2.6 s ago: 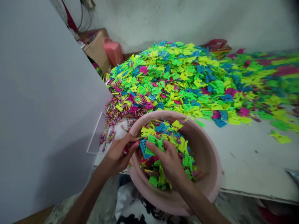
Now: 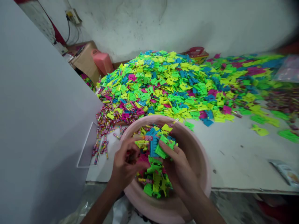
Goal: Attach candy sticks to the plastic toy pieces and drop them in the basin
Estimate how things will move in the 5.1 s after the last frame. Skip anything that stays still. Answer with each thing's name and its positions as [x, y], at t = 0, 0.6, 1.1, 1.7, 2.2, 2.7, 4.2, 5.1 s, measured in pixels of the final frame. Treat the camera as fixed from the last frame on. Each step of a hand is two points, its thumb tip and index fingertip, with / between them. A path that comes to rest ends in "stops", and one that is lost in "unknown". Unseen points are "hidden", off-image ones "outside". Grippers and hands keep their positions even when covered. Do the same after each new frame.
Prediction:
green plastic toy piece: [165, 146] [157, 155] [156, 155] [162, 148] [168, 148] [160, 153] [159, 158] [156, 157]
blue plastic toy piece: [154, 146] [147, 158] [146, 159] [149, 149] hidden hidden hidden hidden
pink striped candy stick: [145, 138] [139, 149] [139, 150] [140, 147] hidden hidden hidden hidden
left hand: [149, 158]/[142, 141] [151, 172]/[142, 149] [152, 173]/[145, 149] [150, 161]/[140, 142] [144, 143]/[140, 140] [146, 139]/[148, 147] [142, 158]/[153, 144] [157, 165]/[143, 153]
right hand: [159, 141]/[158, 140] [152, 148]/[147, 147] [150, 149]/[146, 146] [158, 142]/[153, 138] [164, 140]/[160, 142] [153, 149]/[155, 150] [156, 154]/[158, 155] [152, 150]/[155, 156]

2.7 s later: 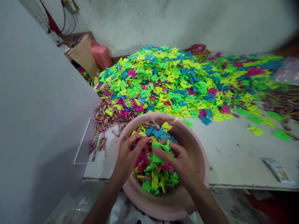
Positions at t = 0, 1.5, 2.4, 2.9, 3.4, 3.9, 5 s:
green plastic toy piece: [161, 151] [159, 156] [156, 155] [159, 152] hidden hidden hidden
pink striped candy stick: [147, 141] [148, 144] [146, 143] [144, 148] hidden hidden hidden
green plastic toy piece: [188, 123] [188, 123] [188, 123] [188, 123] [189, 122] [190, 126] [175, 147]
pink striped candy stick: hidden hidden hidden hidden [110, 142] [145, 145] [164, 148]
left hand: [146, 137]/[148, 145] [142, 155]/[154, 142] [158, 163]/[143, 151] [148, 153]/[139, 141] [115, 143]/[114, 138] [144, 147]/[143, 141] [165, 154]/[167, 149]
right hand: [154, 147]/[155, 148] [157, 152]/[158, 153] [152, 148]/[155, 154] [161, 146]/[160, 148] [191, 118]/[194, 120] [190, 126]/[191, 128] [175, 154]/[172, 145]

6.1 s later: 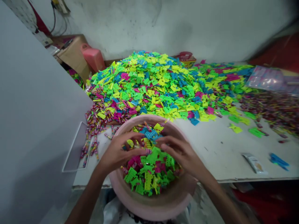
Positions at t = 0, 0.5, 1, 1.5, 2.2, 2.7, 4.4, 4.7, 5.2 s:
yellow plastic toy piece: hidden hidden [176, 117] [178, 130] [160, 143] [159, 146] [174, 174] stops
pink striped candy stick: hidden hidden hidden [105, 129] [148, 141] [150, 145] hidden hidden hidden
yellow plastic toy piece: hidden hidden hidden hidden hidden hidden [177, 111] [180, 118] [163, 140]
pink striped candy stick: hidden hidden hidden hidden hidden hidden hidden [107, 126] [146, 141]
left hand: [140, 145]/[140, 138] [106, 146]/[111, 139] [111, 142]/[114, 138] [105, 129]/[101, 131] [145, 143]/[146, 140] [147, 155]/[153, 145] [114, 134]/[113, 135] [110, 126]/[105, 125] [150, 142]/[148, 138]
right hand: [163, 143]/[159, 142] [171, 118]/[173, 117] [177, 114]/[177, 114] [177, 125]/[175, 125] [160, 142]/[157, 134] [159, 147]/[158, 145] [176, 107]/[177, 107] [179, 117]/[178, 120] [161, 141]/[163, 139]

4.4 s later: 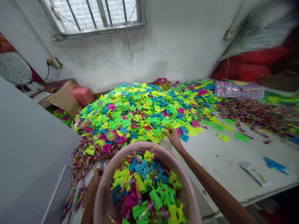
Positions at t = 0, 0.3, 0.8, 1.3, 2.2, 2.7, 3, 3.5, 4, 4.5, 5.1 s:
yellow plastic toy piece: [165, 132] [164, 143] [150, 175] [147, 178] hidden hidden hidden hidden hidden hidden hidden
pink striped candy stick: hidden [92, 168] [130, 182] [130, 184] hidden hidden hidden hidden hidden hidden hidden
green plastic toy piece: hidden hidden hidden hidden hidden [167, 137] [158, 134] [132, 125] [131, 128] [132, 128] [130, 134]
pink striped candy stick: hidden hidden hidden hidden hidden hidden hidden [120, 127] [121, 130] [122, 130] [120, 135]
left hand: [104, 173]/[103, 175] [95, 167]/[90, 167] [134, 183]/[133, 177] [134, 185]/[133, 178] [100, 163]/[102, 164] unknown
right hand: [163, 128]/[164, 128] [162, 143]/[164, 146] [147, 178]/[150, 173] [147, 183]/[146, 178] [166, 135]/[167, 137] [166, 139]/[168, 137] unknown

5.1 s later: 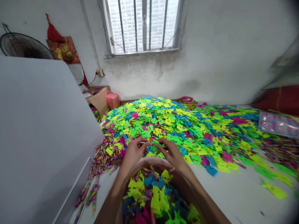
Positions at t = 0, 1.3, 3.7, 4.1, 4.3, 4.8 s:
yellow plastic toy piece: hidden hidden hidden hidden [167, 131] [163, 137]
pink striped candy stick: hidden hidden hidden [140, 134] [149, 137] [152, 138]
left hand: [151, 141]/[151, 144] [107, 166]/[100, 160] unknown
right hand: [155, 145]/[155, 144] [140, 142]/[139, 138] unknown

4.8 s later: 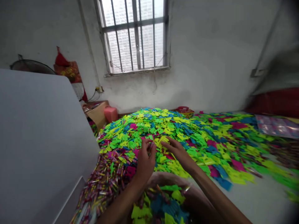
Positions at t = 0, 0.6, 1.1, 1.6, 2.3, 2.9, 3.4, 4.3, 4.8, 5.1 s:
yellow plastic toy piece: [163, 142] [168, 149] [174, 163] [181, 186] [180, 193] [180, 193] [180, 193] hidden hidden hidden
pink striped candy stick: [151, 144] [153, 150] [156, 164] [164, 178] hidden hidden hidden hidden hidden hidden
yellow plastic toy piece: hidden hidden hidden hidden hidden [186, 157] [183, 164] [173, 187] [175, 197] [175, 205]
pink striped candy stick: hidden hidden hidden hidden hidden [133, 179] [156, 177] [155, 185] [158, 193] [158, 199]
left hand: [155, 143]/[155, 140] [159, 148]/[159, 148] [165, 162]/[165, 162] [175, 181]/[173, 182] [133, 174]/[137, 162] [137, 177]/[133, 177] [157, 175]/[157, 177] [161, 185]/[159, 182] [164, 196]/[165, 192] [167, 206]/[167, 200]
right hand: [160, 140]/[159, 141] [171, 143]/[164, 145] [172, 165]/[172, 163] [181, 189]/[183, 184] [181, 163]/[181, 163] [185, 154]/[184, 156] unknown

